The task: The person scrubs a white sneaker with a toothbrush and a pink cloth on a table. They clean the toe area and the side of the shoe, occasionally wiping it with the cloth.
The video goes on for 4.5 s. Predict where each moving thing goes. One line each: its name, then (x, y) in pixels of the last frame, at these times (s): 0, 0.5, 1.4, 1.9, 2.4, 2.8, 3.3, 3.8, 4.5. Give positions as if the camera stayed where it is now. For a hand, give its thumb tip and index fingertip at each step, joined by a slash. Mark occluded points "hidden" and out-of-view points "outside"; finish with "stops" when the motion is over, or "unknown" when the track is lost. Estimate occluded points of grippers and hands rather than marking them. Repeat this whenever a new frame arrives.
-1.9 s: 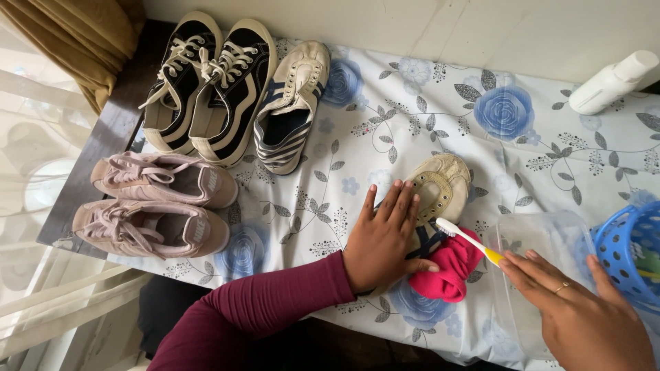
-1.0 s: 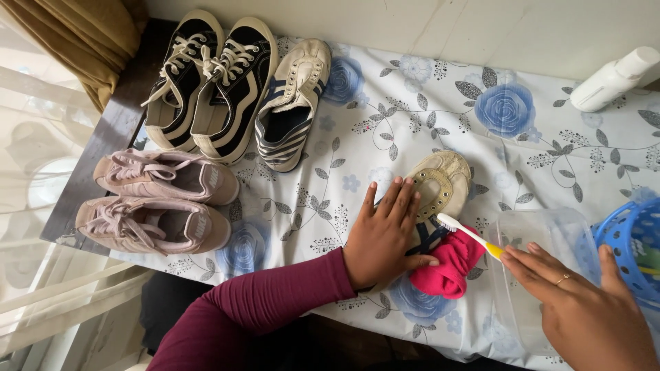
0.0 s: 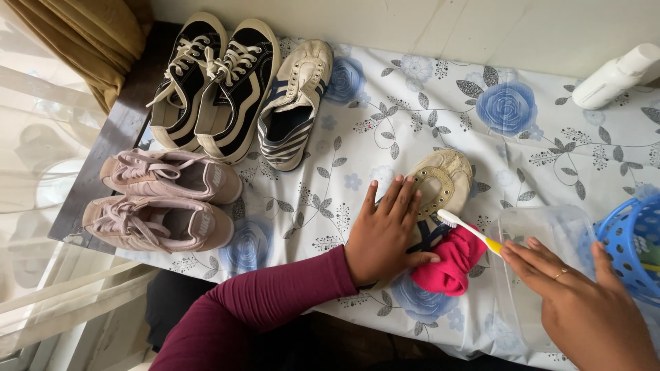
white and yellow toothbrush: (490, 243) (487, 245) (482, 246) (472, 247) (481, 247) (479, 245) (474, 248) (479, 248) (481, 250)
right hand: (563, 294)/(506, 247) (562, 297)/(502, 256) (553, 292)/(496, 255) (545, 292)/(486, 256) (562, 294)/(497, 254) (556, 293)/(492, 252) (551, 293)/(490, 255) (559, 291)/(495, 253) (557, 292)/(497, 257)

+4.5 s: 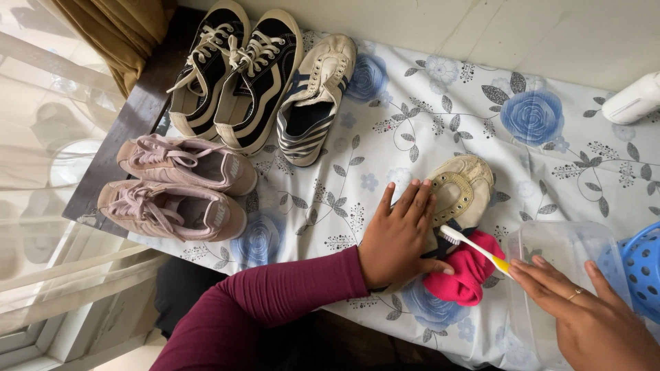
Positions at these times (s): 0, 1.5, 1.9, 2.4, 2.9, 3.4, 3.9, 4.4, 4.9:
right hand: (574, 311)/(514, 270) (584, 316)/(515, 269) (583, 312)/(516, 267) (563, 309)/(506, 272) (545, 344)/(512, 280) (586, 313)/(511, 270) (577, 318)/(506, 275) (595, 326)/(518, 278) (532, 354)/(509, 279)

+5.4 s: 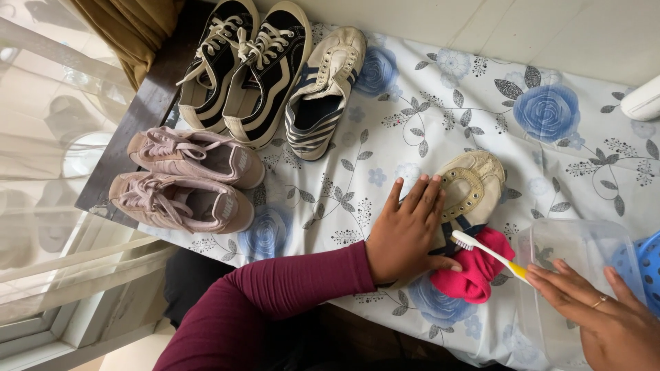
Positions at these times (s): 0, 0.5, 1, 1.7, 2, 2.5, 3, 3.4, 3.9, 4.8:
white and yellow toothbrush: (514, 268) (498, 252) (508, 253) (509, 251) (506, 256) (531, 256) (583, 295) (555, 287) (558, 287) (580, 315)
pink cloth: (472, 267) (472, 267) (472, 267) (472, 267) (472, 267) (472, 267) (484, 263) (488, 264) (493, 267) (465, 263)
left hand: (463, 272)/(444, 190) (462, 272)/(445, 190) (463, 273)/(448, 192) (464, 274)/(452, 194) (463, 272)/(458, 195) (466, 274)/(462, 198) (478, 296)/(500, 257) (494, 312)/(516, 276) (504, 300)/(523, 257) (452, 228)/(433, 205)
right hand: (608, 323)/(526, 275) (579, 307)/(513, 259) (589, 311)/(524, 259) (589, 313)/(528, 261) (589, 315)/(523, 265) (609, 322)/(553, 270) outside/(619, 313) (604, 354)/(593, 302) (553, 321)/(558, 284) (491, 236)/(488, 228)

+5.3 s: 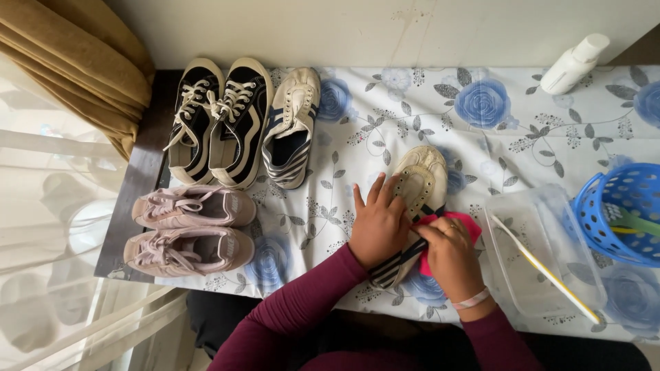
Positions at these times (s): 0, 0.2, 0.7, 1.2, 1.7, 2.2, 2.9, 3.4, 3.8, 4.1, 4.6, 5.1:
white and yellow toothbrush: (543, 270) (543, 270) (543, 270) (543, 270) (543, 270) (543, 270) (543, 270) (543, 270) (543, 270) (543, 270) (520, 260) (520, 267)
pink cloth: (449, 237) (436, 249) (438, 244) (440, 246) (432, 250) (443, 242) (447, 241) (447, 237) (448, 242) (460, 234) (448, 235) (448, 235)
left hand: (405, 213)/(402, 210) (403, 212)/(402, 209) (405, 214)/(409, 210) (406, 216)/(412, 212) (408, 218)/(413, 213) (410, 220)/(413, 214) (411, 222)/(415, 215) (410, 221)/(413, 215) (411, 221)/(415, 215) (456, 249)/(452, 236) (506, 283)/(514, 279) (515, 304)/(509, 280)
right hand: (428, 237)/(418, 231) (438, 224)/(428, 219) (451, 217)/(439, 204) (442, 237)/(430, 227) (427, 229)/(429, 221) (420, 238)/(425, 235) (426, 238)/(426, 239) (429, 228)/(430, 229) (441, 255)/(439, 251) (460, 266)/(452, 254) (544, 294)/(537, 266) (553, 306)/(542, 280)

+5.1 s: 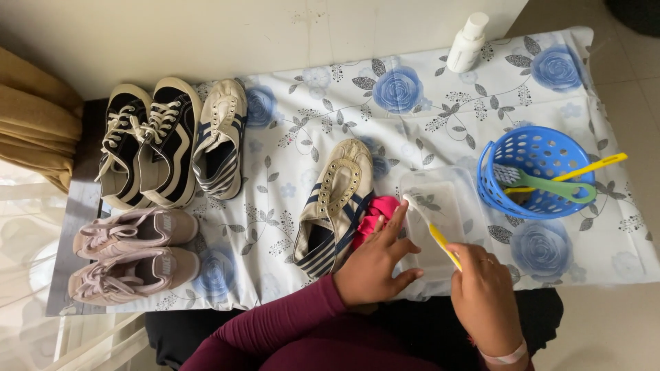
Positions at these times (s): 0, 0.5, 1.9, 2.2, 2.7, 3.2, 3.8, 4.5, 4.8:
white and yellow toothbrush: (439, 238) (438, 232) (428, 233) (432, 231) (439, 229) (385, 256) (391, 233) (377, 254) (376, 252)
left hand: (422, 274)/(416, 253) (425, 277)/(414, 221) (424, 277)/(413, 221) (424, 276)/(412, 221) (425, 276)/(412, 221) (350, 253)/(340, 218) (344, 258)/(328, 213) (345, 257)/(323, 212) (345, 258)/(322, 213)
right hand: (462, 269)/(448, 247) (460, 273)/(443, 238) (441, 282)/(426, 237) (449, 278)/(423, 244) (450, 279)/(425, 245) (401, 292)/(390, 249) (377, 256)/(370, 242) (399, 280)/(369, 247) (405, 286)/(365, 251)

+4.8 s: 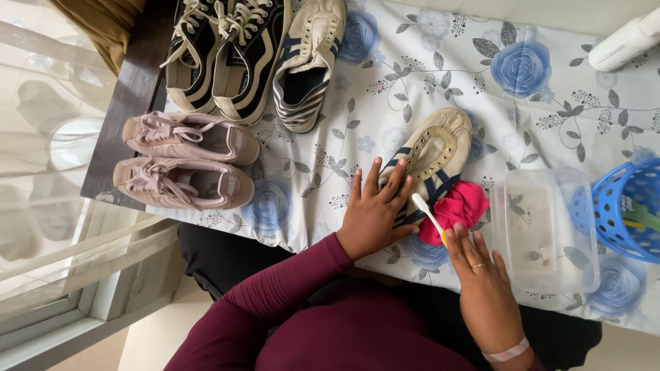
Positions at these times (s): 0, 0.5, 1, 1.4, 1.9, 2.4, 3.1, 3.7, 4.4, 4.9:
white and yellow toothbrush: (443, 235) (443, 230) (439, 223) (447, 231) (449, 229) (448, 233) (445, 226) stops
right hand: (473, 279)/(447, 233) (469, 281)/(435, 229) (464, 267)/(433, 220) (484, 283)/(444, 234) (482, 279)/(444, 230) (484, 281)/(441, 237) (475, 276)/(441, 228) (478, 275)/(440, 225) (466, 266)/(433, 218) (474, 273)/(437, 226)

